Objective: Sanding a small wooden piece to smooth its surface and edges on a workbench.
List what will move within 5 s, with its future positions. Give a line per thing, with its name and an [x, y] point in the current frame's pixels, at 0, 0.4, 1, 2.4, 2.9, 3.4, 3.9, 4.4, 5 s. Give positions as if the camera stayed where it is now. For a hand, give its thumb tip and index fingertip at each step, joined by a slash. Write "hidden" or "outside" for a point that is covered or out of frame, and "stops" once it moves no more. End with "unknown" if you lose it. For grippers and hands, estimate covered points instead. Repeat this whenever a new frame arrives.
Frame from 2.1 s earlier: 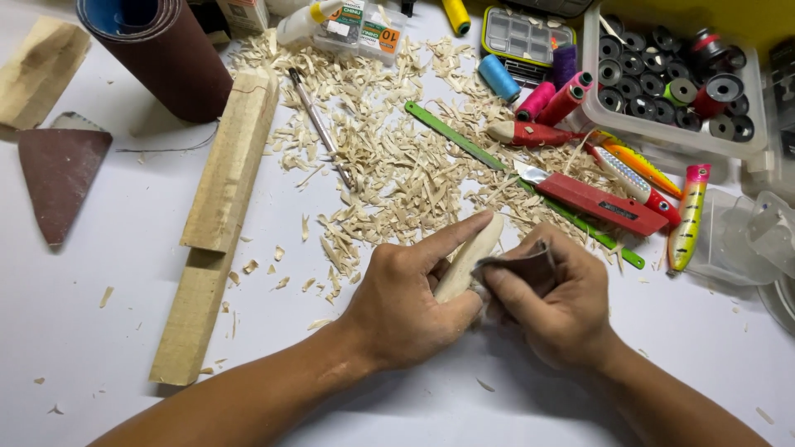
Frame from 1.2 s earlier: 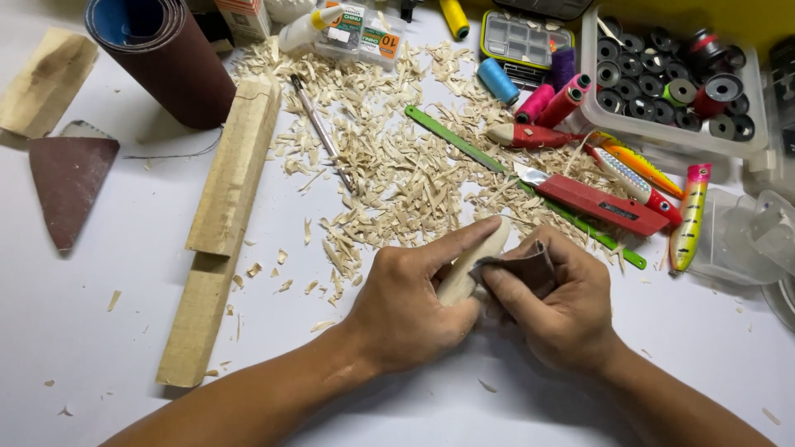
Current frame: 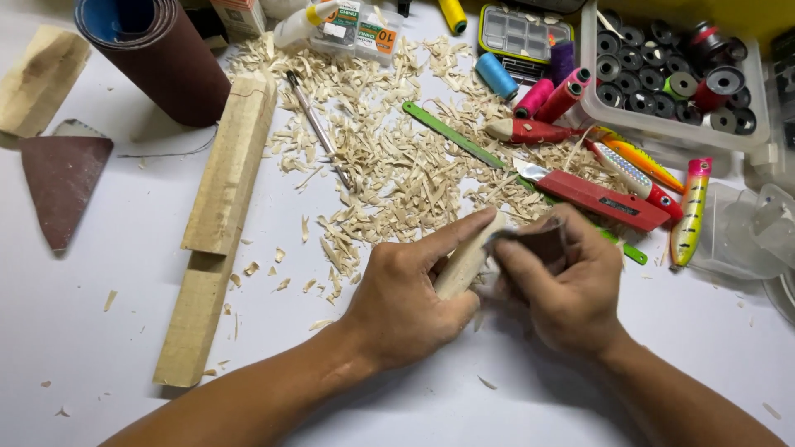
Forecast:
folded dark sandpaper piece: [537, 243] [543, 239] [540, 243] [548, 236] [521, 263] [534, 242] [542, 238] [519, 262] [533, 242]
left hand: [460, 295]/[489, 208] [459, 301]/[492, 213] [463, 295]/[490, 212] [460, 301]/[492, 212] [463, 294]/[491, 211] [486, 289]/[490, 209] [464, 294]/[492, 211] [464, 291]/[489, 209] [470, 289]/[488, 208]
right hand: [496, 247]/[518, 251] [503, 239]/[527, 249] [504, 237]/[524, 244] [519, 226]/[538, 239] [483, 269]/[510, 277] [497, 245]/[509, 248] [507, 235]/[526, 246] [486, 268]/[509, 277] [497, 247]/[517, 254]

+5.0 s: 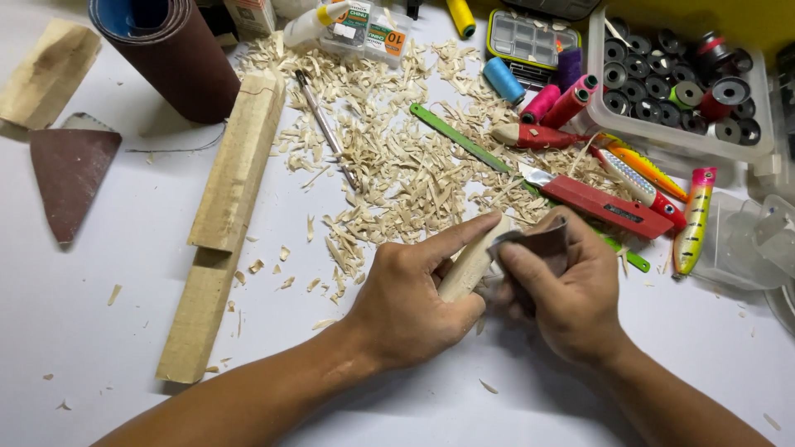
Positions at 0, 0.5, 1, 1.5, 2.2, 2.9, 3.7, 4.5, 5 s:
small carved wooden lure body: [473, 261] [494, 269] [485, 283] [485, 283] [487, 235] [486, 227] [480, 226] stops
folded dark sandpaper piece: [537, 246] [548, 239] [581, 231] [573, 232] [552, 226] [555, 215] [538, 228] [558, 219] [549, 211]
left hand: [473, 292]/[493, 211] [464, 286]/[486, 257] unknown
right hand: [500, 250]/[521, 257] [520, 225]/[530, 232] [553, 214]/[564, 222] [543, 215]/[554, 223] [532, 214]/[535, 221] [527, 210]/[530, 213] [516, 221]/[528, 223] [521, 215]/[537, 221] [519, 209]/[529, 210]

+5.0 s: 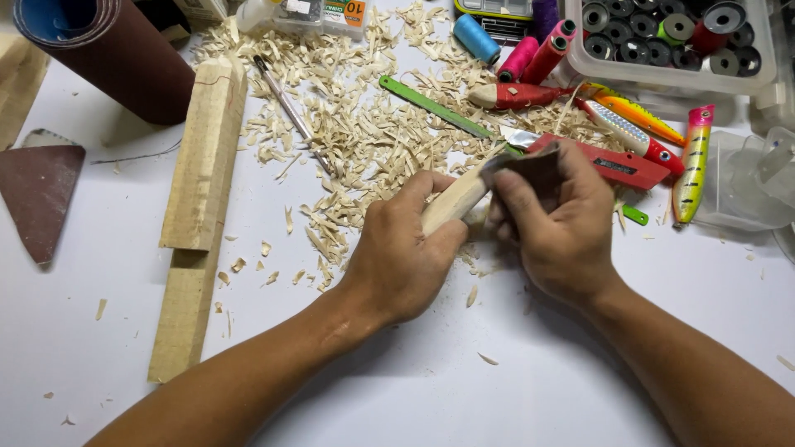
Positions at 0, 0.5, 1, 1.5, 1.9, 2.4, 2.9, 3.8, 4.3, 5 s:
folded dark sandpaper piece: [530, 175] [510, 201] [544, 159] [506, 203] [516, 189] [539, 173] [517, 189] [515, 193] [536, 173] [511, 203]
left hand: [457, 223]/[463, 203] [458, 225]/[466, 226] [454, 228]/[463, 227] [452, 223]/[470, 220] [455, 222]/[474, 212] [454, 221]/[467, 224] [454, 219]/[467, 225] [456, 218]/[472, 221] [456, 221]/[471, 220] [457, 222]/[471, 228]
right hand: [498, 177]/[509, 176] [485, 197]/[500, 194] [507, 163]/[521, 168] [479, 198]/[495, 197] [487, 187]/[504, 190] [501, 177]/[518, 182] [487, 187]/[507, 192] [490, 188]/[503, 192] [500, 175]/[509, 177] [483, 196]/[499, 200]

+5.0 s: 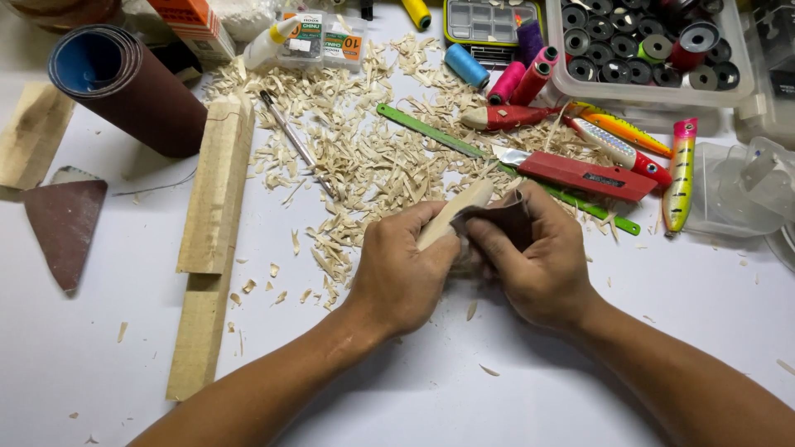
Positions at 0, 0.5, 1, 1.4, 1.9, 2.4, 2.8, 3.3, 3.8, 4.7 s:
folded dark sandpaper piece: [503, 221] [530, 194] [516, 203] [534, 186] [501, 220] [511, 211] [497, 226] [508, 220] [517, 199] [519, 196]
left hand: [453, 240]/[466, 246] [451, 241]/[455, 254] [451, 241]/[458, 249] [453, 243]/[467, 237] [446, 246]/[461, 237] [441, 246]/[462, 217] [444, 246]/[458, 208] [443, 247]/[455, 208] [440, 247]/[454, 205] [438, 247]/[452, 213]
right hand: [476, 215]/[491, 218] [492, 199]/[509, 201] [487, 200]/[496, 200] [496, 190]/[508, 194] [473, 218]/[491, 221] [479, 217]/[491, 214] [467, 226]/[479, 224] [473, 224]/[487, 223] [484, 201]/[503, 208] [485, 201]/[501, 207]

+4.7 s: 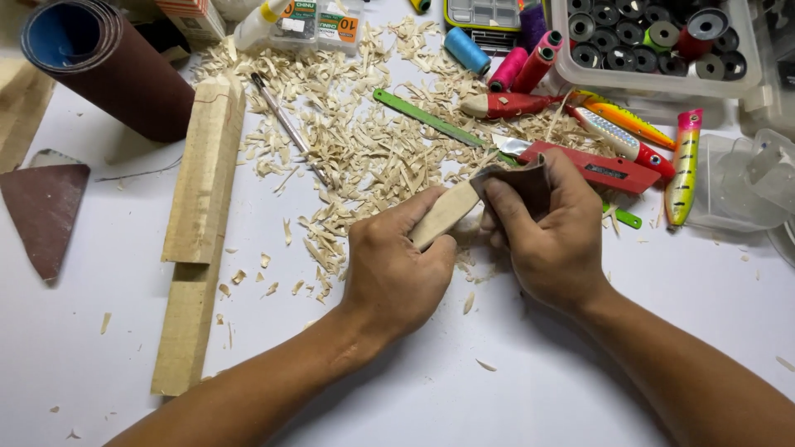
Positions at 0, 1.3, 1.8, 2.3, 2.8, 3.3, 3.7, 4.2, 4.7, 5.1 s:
folded dark sandpaper piece: [519, 186] [501, 218] [528, 184] [508, 202] [498, 217] [523, 190] [500, 215] [527, 187] [512, 202] [528, 187]
left hand: [435, 239]/[449, 204] [434, 236]/[450, 198] [438, 235]/[457, 206] [439, 236]/[454, 211] [438, 239]/[456, 203] [441, 233]/[458, 218] [439, 235]/[452, 200] [442, 229]/[457, 215] stops
right hand: [483, 191]/[500, 197] [471, 214]/[490, 219] [486, 191]/[502, 197] [477, 204]/[494, 210] [469, 216]/[490, 224] [487, 192]/[500, 198] [473, 212]/[486, 212] [491, 187]/[507, 196] [483, 199]/[493, 200] [492, 188]/[504, 192]

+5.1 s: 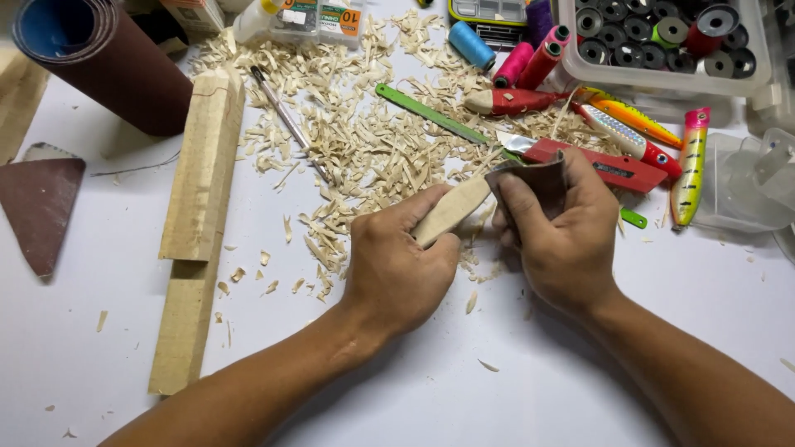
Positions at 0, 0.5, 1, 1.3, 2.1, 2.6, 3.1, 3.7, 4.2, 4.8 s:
folded dark sandpaper piece: [533, 185] [511, 197] [505, 216] [505, 216] [539, 184] [518, 194] [508, 215] [511, 217] [544, 179] [536, 186]
left hand: [440, 235]/[461, 209] [438, 234]/[453, 188] [440, 234]/[457, 194] [437, 234]/[461, 204] [438, 234]/[460, 200] [438, 235]/[455, 194] [438, 233]/[460, 196] [442, 234]/[461, 221] [447, 233]/[456, 237] [443, 228]/[425, 258]
right hand: [496, 186]/[508, 190] [483, 195]/[497, 200] [478, 207]/[497, 212] [478, 208]/[491, 206] [499, 184]/[513, 192] [490, 193]/[502, 198] [481, 206]/[497, 208] [482, 209]/[507, 217] [505, 177]/[518, 186] [504, 182]/[524, 195]

